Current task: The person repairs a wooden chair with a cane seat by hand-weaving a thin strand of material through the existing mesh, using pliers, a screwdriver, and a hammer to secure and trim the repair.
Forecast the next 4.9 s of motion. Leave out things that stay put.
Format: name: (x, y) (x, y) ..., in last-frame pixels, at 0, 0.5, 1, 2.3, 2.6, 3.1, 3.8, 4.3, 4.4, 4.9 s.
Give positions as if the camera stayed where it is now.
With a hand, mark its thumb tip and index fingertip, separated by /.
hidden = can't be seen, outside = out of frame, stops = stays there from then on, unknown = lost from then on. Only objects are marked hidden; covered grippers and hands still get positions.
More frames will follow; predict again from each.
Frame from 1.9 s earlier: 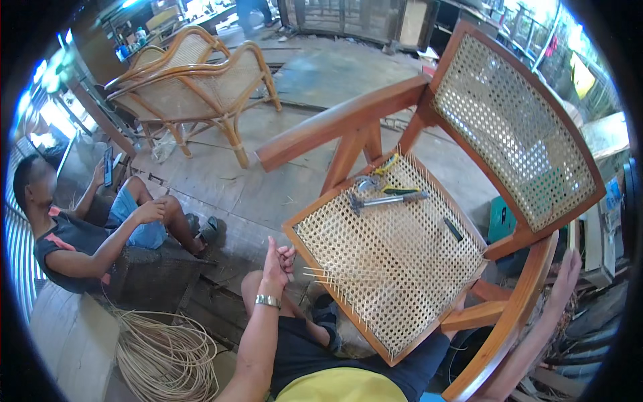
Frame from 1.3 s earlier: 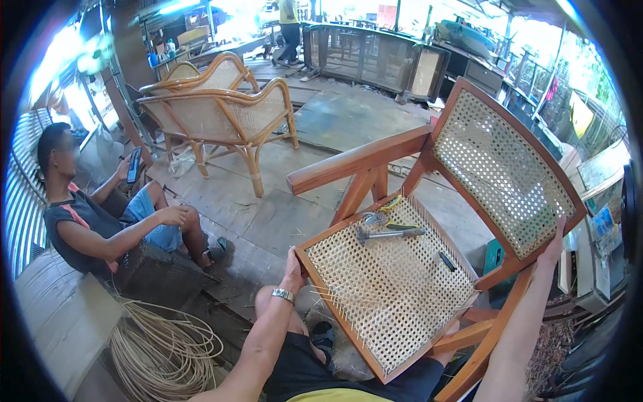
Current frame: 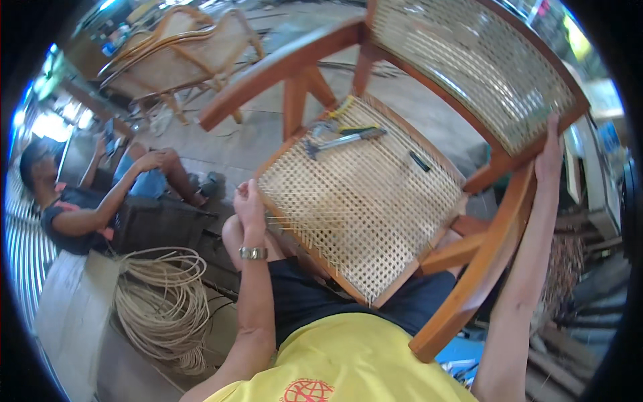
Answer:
small metal weaving tool: (276, 185) (330, 228) (311, 222) (327, 218) (331, 223) (337, 224) (345, 224) (289, 209) (294, 203) (320, 213)
thin cane strand: (291, 213) (291, 213) hidden (346, 212) (346, 220) (354, 218) (347, 220) (316, 219) (321, 219) (345, 220)
left hand: (249, 181)/(251, 182) (336, 231)/(331, 218) (312, 226)/(307, 220) (322, 222)/(317, 223) (327, 224)/(320, 227) (334, 226)/(331, 228) (345, 222)/(333, 229) (286, 208)/(274, 214) (292, 205)/(284, 211) (329, 224)/(323, 227)
right hand: (556, 117)/(549, 113) (431, 323)/(432, 322) (355, 239)/(355, 225) (362, 213)/(365, 213) (364, 219)/(367, 218) (373, 212)/(375, 214) (355, 221)/(360, 222) (328, 221)/(328, 217) (335, 212)/(333, 209) (359, 215)/(363, 215)

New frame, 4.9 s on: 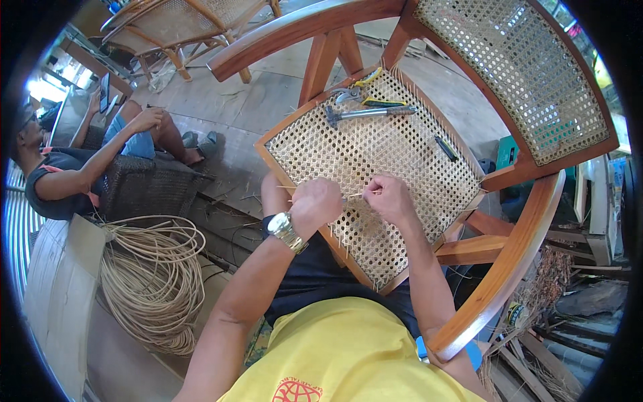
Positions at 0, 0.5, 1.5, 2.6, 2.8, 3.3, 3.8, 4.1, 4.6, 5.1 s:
small metal weaving tool: (327, 186) (347, 197) (348, 197) (311, 189) (319, 190) (281, 183) (323, 199) (331, 202) (319, 194) (304, 184)
thin cane strand: (353, 196) (349, 195) (352, 195) (351, 191) (347, 195) (308, 193) (335, 192) (340, 195) (342, 194) (314, 187)
left hand: (334, 198)/(326, 201) (340, 194)/(333, 203) (343, 195)/(331, 198) (316, 197)/(311, 189) (321, 200)/(312, 195) (290, 190)/(277, 189) (314, 199)/(308, 203) (322, 188)/(322, 194) (331, 198)/(321, 201) (298, 186)/(287, 190)
right hand: (367, 191)/(371, 192) (355, 196)/(360, 197) (354, 199)/(355, 194) (379, 191)/(381, 186) (357, 198)/(364, 189) (331, 195)/(334, 189) (352, 190)/(356, 192) (358, 188)/(360, 190) (346, 196)/(348, 197) (324, 191)/(319, 187)

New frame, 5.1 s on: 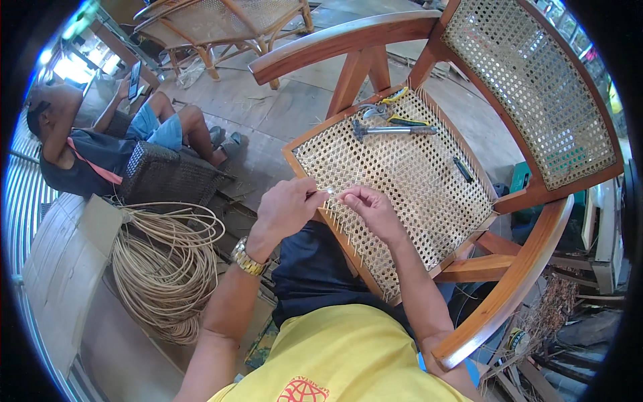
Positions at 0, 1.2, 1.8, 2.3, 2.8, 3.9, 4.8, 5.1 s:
small metal weaving tool: (327, 192) (340, 204) (322, 195) (330, 207) (331, 205) (320, 205) (301, 202) (295, 201)
thin cane strand: (336, 196) (351, 205) (329, 199) (342, 202) (330, 201) (321, 198) (328, 201) (317, 206)
left hand: (321, 193)/(310, 196) (343, 204)/(330, 209) (319, 198)/(309, 199) (321, 206)/(316, 209) (329, 203)/(320, 207) (314, 205)/(307, 207) (323, 201)/(310, 203) (308, 199)/(290, 204)
right hand: (344, 201)/(340, 197) (353, 208)/(358, 205) (335, 202)/(337, 196) (356, 195)/(359, 197) (342, 203)/(347, 203) (333, 199)/(336, 199) (337, 210)/(339, 202) (345, 225)/(348, 206)

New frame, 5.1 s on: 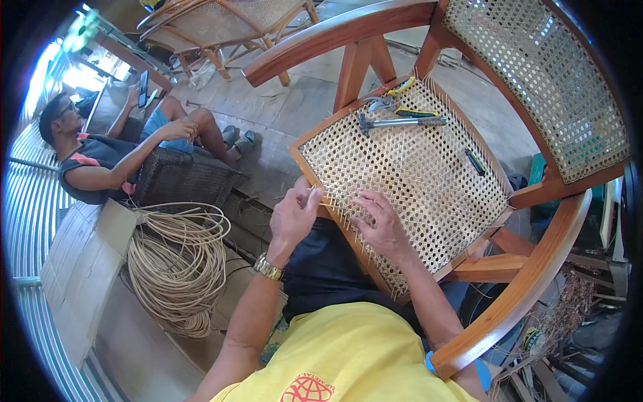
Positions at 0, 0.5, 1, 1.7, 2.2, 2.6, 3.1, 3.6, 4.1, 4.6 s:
yellow and green handled cutters: (393, 102) (393, 102) (393, 102) (393, 102) (393, 102) (393, 102) (393, 102) (405, 96) (402, 108) (361, 198)
small metal weaving tool: (304, 198) (299, 195) (299, 202) (323, 219) (342, 235) (319, 221) (311, 208) (304, 197) (308, 190) (310, 192)
left hand: (317, 195)/(300, 201) (322, 191)/(318, 199) (316, 196)/(313, 204) (331, 209)/(328, 205) (338, 233)/(339, 227) (328, 213)/(325, 212) (319, 191)/(315, 193) stops
right hand: (354, 222)/(357, 202) (380, 257)/(383, 242) (510, 325)/(513, 314) (377, 178)/(380, 169) (335, 207)/(346, 186) (335, 200)/(343, 192) (402, 122)/(408, 108) (416, 114)/(419, 109) (405, 110)/(417, 88) (371, 207)/(358, 182)

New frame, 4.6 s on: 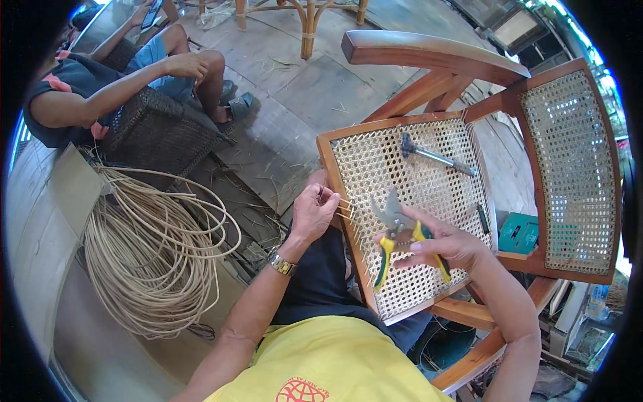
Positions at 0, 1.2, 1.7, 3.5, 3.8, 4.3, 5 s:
yellow and green handled cutters: (404, 236) (377, 231) (376, 236) (416, 195) stops
small metal weaving tool: (321, 194) (321, 195) hidden (352, 197) (345, 203) (339, 203) (340, 204)
left hand: (337, 195)/(331, 196) (339, 195)/(337, 198) (333, 192)/(332, 197) (346, 201)/(345, 199) (349, 204)/(346, 202) (349, 207)/(339, 196) (349, 206)/(339, 197)
right hand: (413, 249)/(392, 211) (367, 218)/(361, 230) (359, 229)/(357, 235) (359, 210)/(359, 205) (360, 211)/(361, 206) (360, 209)/(363, 205) (360, 205)/(364, 203)

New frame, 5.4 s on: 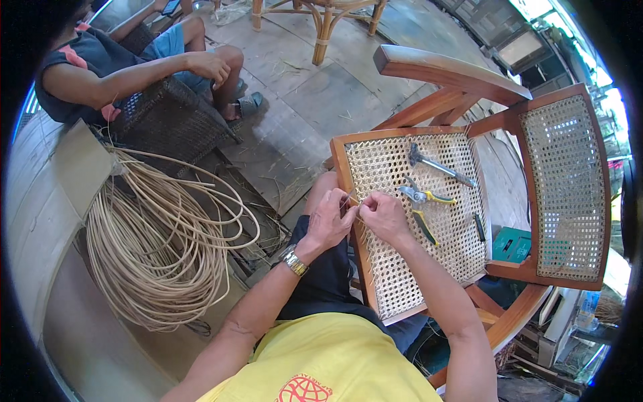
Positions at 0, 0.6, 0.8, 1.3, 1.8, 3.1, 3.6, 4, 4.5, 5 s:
yellow and green handled cutters: (420, 202) (420, 202) (420, 202) (420, 202) (420, 202) (378, 232) (374, 229) (383, 224) (428, 181) (426, 189)
small metal weaving tool: (345, 206) (338, 202) (332, 198) (367, 239) (341, 199) hidden hidden hidden (351, 201) (351, 195)
thin cane strand: (356, 202) (355, 200) (353, 197) (358, 217) (360, 203) (356, 194) (356, 194) (356, 197) (355, 200) (355, 203)
left hand: (355, 208)/(345, 200) (351, 198)/(341, 193) (348, 194)/(340, 197) (363, 238)/(362, 233) (353, 200)/(345, 200) (352, 187)/(344, 189) (352, 187)/(346, 189) (330, 175)/(327, 180) (352, 203)/(353, 196) (351, 199)/(349, 195)
right hand: (363, 207)/(367, 205) (362, 206)/(369, 204) (368, 205)/(372, 203) (357, 206)/(366, 193) (367, 200)/(371, 198) (379, 227)/(368, 237) (372, 223)/(365, 232) (378, 224)/(377, 220) (403, 194)/(410, 173) (365, 204)/(363, 198)

